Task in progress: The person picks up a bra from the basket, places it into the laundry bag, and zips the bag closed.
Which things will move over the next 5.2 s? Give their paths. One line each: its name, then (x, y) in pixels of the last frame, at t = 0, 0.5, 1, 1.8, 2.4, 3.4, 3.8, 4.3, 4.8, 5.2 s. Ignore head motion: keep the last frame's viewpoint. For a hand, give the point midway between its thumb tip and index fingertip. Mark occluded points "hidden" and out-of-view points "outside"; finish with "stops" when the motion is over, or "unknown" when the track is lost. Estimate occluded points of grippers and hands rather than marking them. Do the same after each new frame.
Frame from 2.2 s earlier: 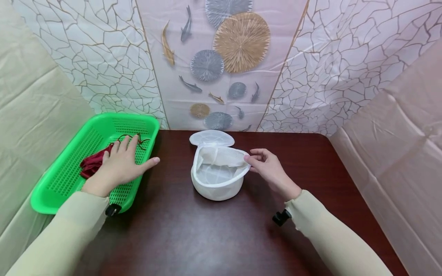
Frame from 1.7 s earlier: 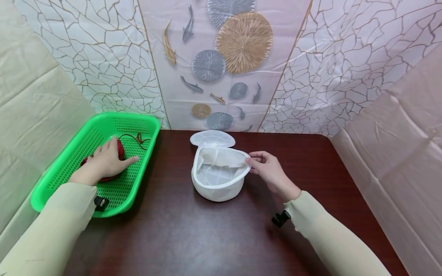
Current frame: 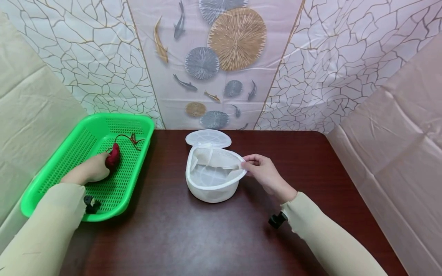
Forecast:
dark red bra: (113, 158) (119, 153) (131, 139) (161, 138) (191, 146) (209, 167) (210, 170) (206, 174) (211, 173) (216, 175)
left hand: (115, 161) (123, 151) (135, 140) (166, 142) (194, 151) (216, 174) (217, 178) (210, 159) (223, 166) (226, 175)

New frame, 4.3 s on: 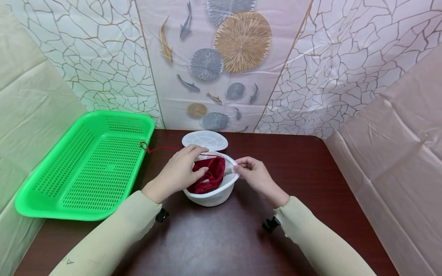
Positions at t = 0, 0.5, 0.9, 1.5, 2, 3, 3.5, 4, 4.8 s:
dark red bra: (209, 175) (213, 175) (217, 176) (218, 177) (209, 178) stops
left hand: (212, 160) (225, 167) (227, 176) (227, 178) (204, 147) (197, 151) (189, 149) (189, 142) (212, 146)

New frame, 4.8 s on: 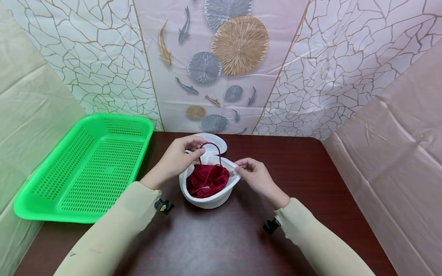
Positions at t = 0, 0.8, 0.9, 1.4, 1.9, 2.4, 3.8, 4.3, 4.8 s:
left hand: (210, 147) (195, 158) (193, 160) (206, 164) (199, 166) (195, 158) (190, 141) (186, 140) (186, 145)
right hand: (239, 166) (240, 166) (239, 166) (238, 166) (239, 167) (238, 166) (247, 158) stops

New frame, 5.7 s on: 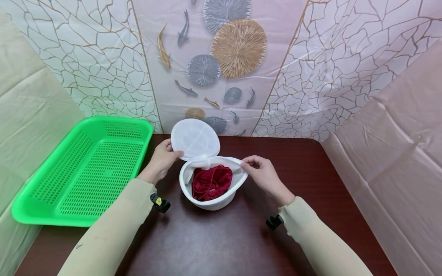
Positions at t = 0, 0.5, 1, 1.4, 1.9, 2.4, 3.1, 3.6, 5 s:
left hand: (185, 145) (184, 146) (185, 144) (185, 145) (185, 150) (187, 154) (188, 168) (186, 169) (204, 164)

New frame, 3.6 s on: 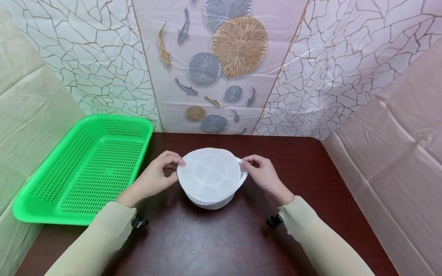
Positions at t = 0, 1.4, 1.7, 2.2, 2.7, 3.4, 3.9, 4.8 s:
left hand: (186, 168) (204, 163) (205, 164) (206, 163) (210, 163) (209, 162) (209, 162) (210, 157)
right hand: (245, 162) (245, 162) (245, 162) (240, 158) (228, 161) (223, 168) (229, 163) (231, 158)

